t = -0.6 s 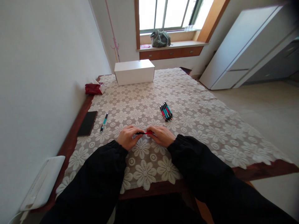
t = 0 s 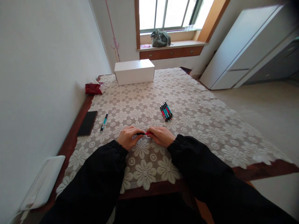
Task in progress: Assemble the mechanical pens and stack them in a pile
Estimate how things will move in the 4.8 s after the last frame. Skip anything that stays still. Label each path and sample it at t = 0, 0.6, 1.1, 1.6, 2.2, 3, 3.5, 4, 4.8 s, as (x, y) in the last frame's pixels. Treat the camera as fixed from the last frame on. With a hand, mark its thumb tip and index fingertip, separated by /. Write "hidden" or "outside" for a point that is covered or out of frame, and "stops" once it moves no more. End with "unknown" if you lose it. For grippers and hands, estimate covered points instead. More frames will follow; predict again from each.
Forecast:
left hand: (143, 136)/(144, 134) (143, 135)/(144, 134) (143, 135)/(144, 134) (141, 133)/(142, 135) (144, 136)/(143, 131) (144, 136)/(144, 134) (144, 136)/(144, 134) (144, 136)/(144, 134) (142, 133)/(140, 139)

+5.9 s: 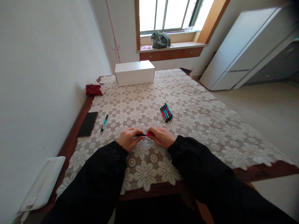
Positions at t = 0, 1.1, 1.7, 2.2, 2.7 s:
left hand: (143, 137)/(143, 136) (144, 137)/(143, 136) (143, 135)/(142, 133) (142, 133)/(141, 132) (140, 132)/(140, 135)

